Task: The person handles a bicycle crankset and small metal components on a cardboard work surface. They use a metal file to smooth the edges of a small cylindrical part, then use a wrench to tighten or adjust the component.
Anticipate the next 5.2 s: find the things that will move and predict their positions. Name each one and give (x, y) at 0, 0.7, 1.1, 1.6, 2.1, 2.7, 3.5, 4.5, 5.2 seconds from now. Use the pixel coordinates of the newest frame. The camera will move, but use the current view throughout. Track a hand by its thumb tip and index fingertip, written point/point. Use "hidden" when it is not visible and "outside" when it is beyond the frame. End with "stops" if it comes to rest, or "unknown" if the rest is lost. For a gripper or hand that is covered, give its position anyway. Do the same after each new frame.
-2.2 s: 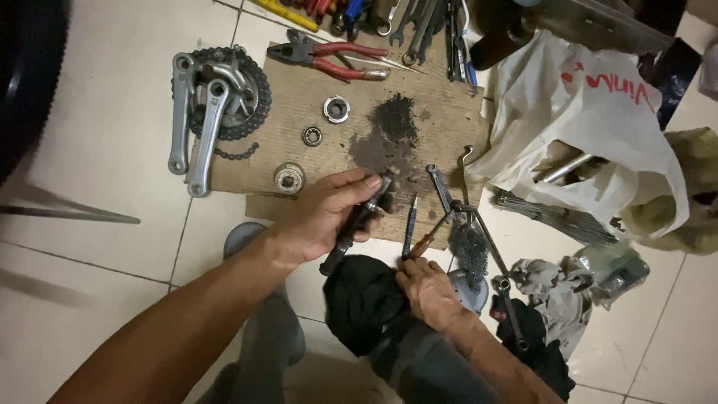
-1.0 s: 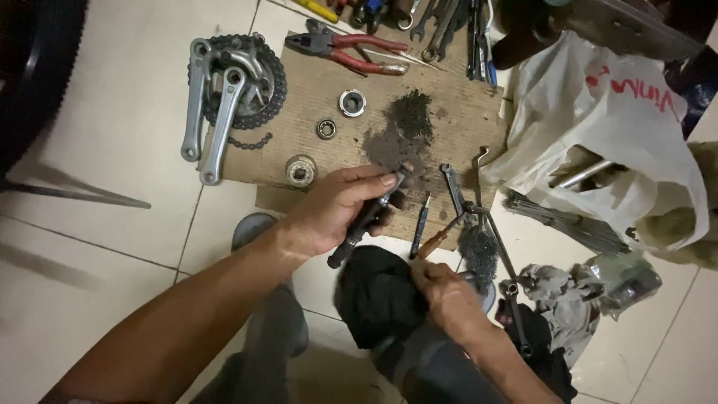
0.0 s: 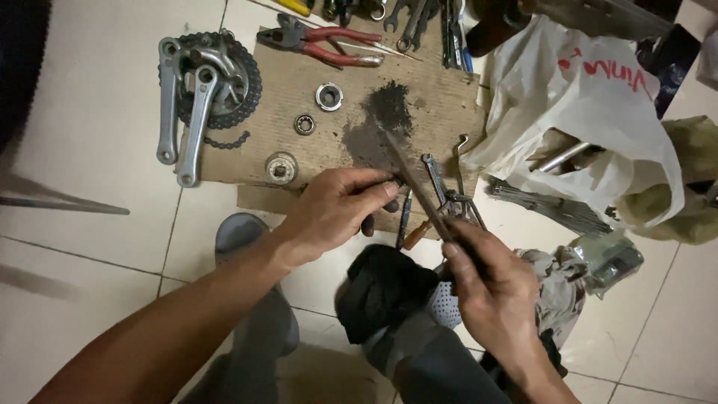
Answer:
dark metal bottom bracket spindle: (372, 198) (370, 198) (373, 194) (363, 185) (358, 184) (370, 193) (373, 202) (366, 191) (368, 198)
flat metal file: (421, 193) (407, 184) (406, 173) (415, 189) (410, 189) (420, 165) (404, 178) (415, 200) (416, 198)
left hand: (393, 189)/(401, 188) (394, 195)/(398, 196) (396, 191)/(397, 193) (381, 183)/(383, 171) (379, 181)/(379, 169) (388, 190)/(397, 184) (394, 202)/(401, 193) (384, 189)/(388, 178) (383, 187)/(389, 185)
right hand: (449, 251)/(453, 222) (436, 246)/(437, 220) (434, 237)/(436, 211) (439, 245)/(444, 216) (435, 249)/(438, 222) (445, 229)/(449, 203) (432, 234)/(433, 209) (436, 250)/(437, 234) (446, 246)/(444, 228)

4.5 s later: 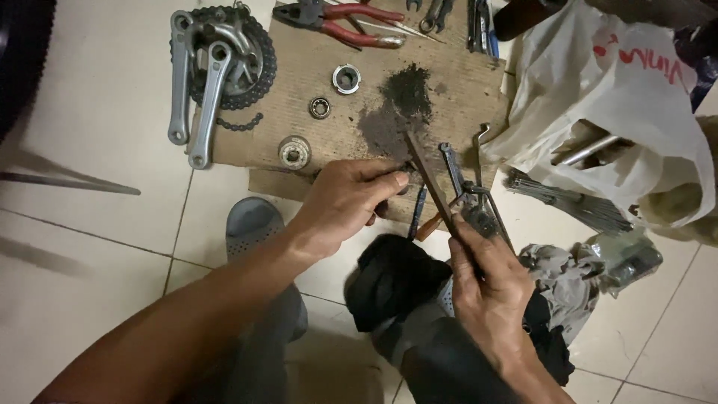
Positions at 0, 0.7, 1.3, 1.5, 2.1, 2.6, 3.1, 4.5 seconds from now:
dark metal bottom bracket spindle: (384, 180) (385, 187) (393, 192) (389, 190) stops
flat metal file: (434, 191) (435, 189) (448, 164) (430, 176) (419, 170) (435, 176) (425, 174) (435, 182)
left hand: (404, 179)/(407, 167) (402, 176)/(407, 174) (408, 186)/(421, 174) (406, 187)/(415, 175) (408, 193)/(414, 184) (412, 190)/(412, 171) (413, 192)/(413, 186) (413, 186)/(409, 178)
right hand: (454, 243)/(456, 227) (464, 240)/(464, 221) (467, 234)/(474, 208) (454, 236)/(460, 211) (452, 227)/(445, 206) (454, 236)/(460, 210) (450, 234)/(451, 211) (454, 235)/(458, 216)

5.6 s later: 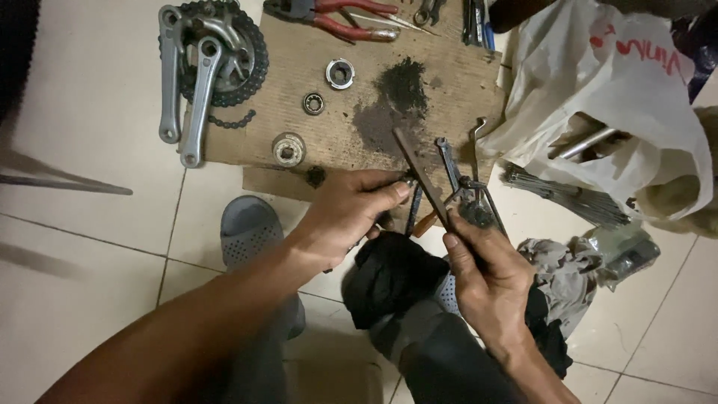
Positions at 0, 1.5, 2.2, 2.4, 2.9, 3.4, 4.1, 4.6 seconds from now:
dark metal bottom bracket spindle: (380, 191) (397, 207) (384, 196) (381, 196) (382, 196) (388, 204) (376, 193) (383, 204)
flat metal file: (426, 186) (424, 171) (426, 184) (425, 188) (436, 181) (421, 186) stops
left hand: (405, 191)/(410, 181) (426, 212)/(428, 203) (407, 195)/(419, 185) (403, 197)/(411, 191) (405, 189)/(401, 183) (410, 199)/(405, 195) (402, 188)/(401, 191) (406, 205)/(411, 210)
right hand: (449, 240)/(454, 218) (447, 225)/(456, 206) (449, 240)/(453, 220) (450, 243)/(454, 223) (458, 229)/(461, 213) (448, 233)/(449, 216) (441, 241)/(445, 217) (442, 238)/(442, 218)

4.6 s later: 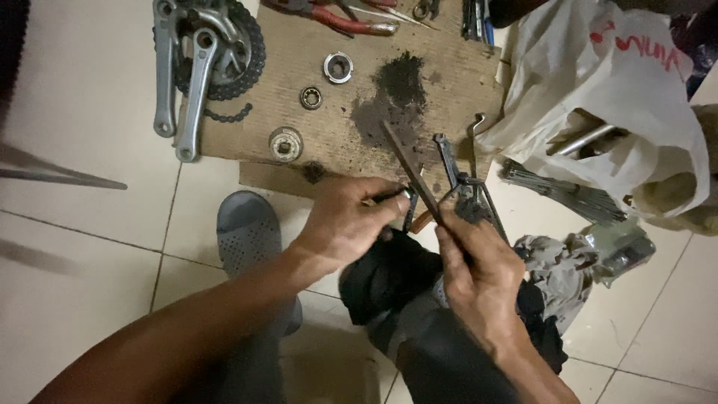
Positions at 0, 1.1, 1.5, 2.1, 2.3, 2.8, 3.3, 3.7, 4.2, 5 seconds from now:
flat metal file: (417, 181) (411, 182) (440, 165) (420, 193) (414, 169) (419, 190) (435, 155) (419, 191) (431, 175) (415, 184)
left hand: (406, 200)/(410, 206) (410, 209)/(405, 195) (402, 194)/(399, 185) (397, 194)/(406, 189) (402, 196)/(408, 194) (396, 189)/(405, 184) (404, 187)/(399, 182) (397, 187)/(394, 180) (399, 192)/(401, 194) (405, 205)/(402, 202)
right hand: (441, 233)/(442, 213) (444, 230)/(444, 212) (449, 223)/(457, 200) (441, 245)/(447, 221) (439, 221)/(441, 200) (444, 240)/(446, 220) (450, 209)/(451, 196) (440, 236)/(442, 219) (453, 227)/(452, 207) (441, 227)/(441, 210)

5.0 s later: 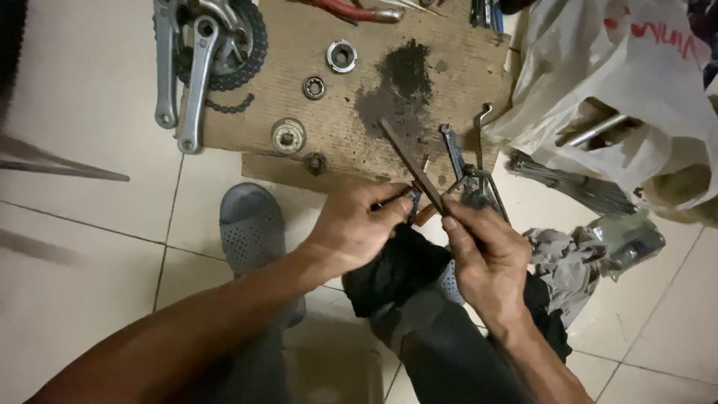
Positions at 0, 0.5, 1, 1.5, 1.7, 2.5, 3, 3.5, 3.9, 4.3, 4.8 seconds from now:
flat metal file: (420, 176) (442, 161) (432, 185) (426, 178) (422, 164) (432, 178) (428, 175) (428, 184) (460, 168) (440, 180) (428, 187)
left hand: (409, 198)/(407, 194) (407, 187)/(409, 180) (401, 184)/(405, 175) (406, 192)/(417, 185) (416, 206)/(418, 187) (413, 188)/(416, 175) (408, 192)/(421, 195) (408, 199)/(403, 186) (413, 195)/(418, 183) (408, 184)/(413, 175) (402, 195)/(404, 182)
right hand: (447, 220)/(447, 202) (463, 210)/(458, 193) (456, 231)/(455, 211) (453, 230)/(455, 208) (448, 217)/(450, 197) (458, 233)/(460, 215) (458, 226)/(457, 210) (456, 229)/(457, 215) (481, 211)/(477, 193) (462, 215)/(464, 196) (464, 219)/(460, 202)

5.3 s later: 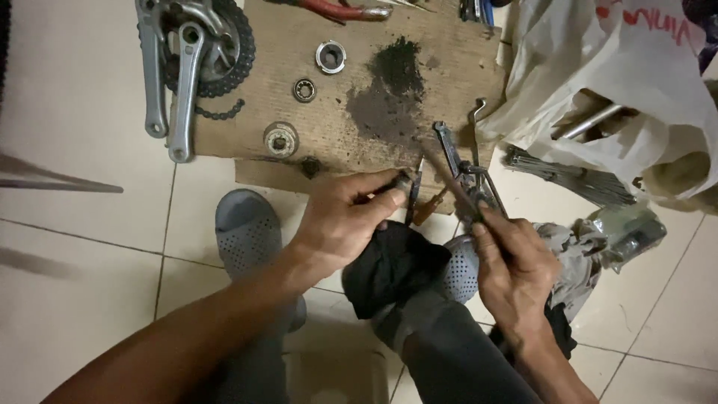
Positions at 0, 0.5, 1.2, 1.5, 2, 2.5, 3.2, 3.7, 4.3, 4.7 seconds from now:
dark metal bottom bracket spindle: (378, 194) (381, 192) (379, 200) (387, 206) (389, 203) (375, 189) (376, 197) (378, 199) (374, 187) (372, 186)
flat metal file: (454, 191) (434, 188) (426, 191) (420, 179) (423, 162) (431, 186) (415, 185) (421, 190) (450, 182) (426, 189)
left hand: (400, 193)/(394, 173) (405, 194)/(398, 177) (404, 198)/(396, 181) (414, 209)/(404, 186) (410, 206)/(402, 190) (391, 184)/(389, 180) (396, 190)/(391, 185) (396, 191)/(396, 187) (394, 187)/(390, 181) (390, 186)/(388, 180)
right hand: (477, 226)/(480, 211) (460, 225)/(465, 204) (456, 226)/(456, 211) (454, 220)/(455, 202) (459, 202)/(451, 190) (457, 224)/(460, 204) (450, 223)/(448, 209) (451, 227)/(450, 211) (474, 221)/(476, 203) (455, 227)/(460, 210)

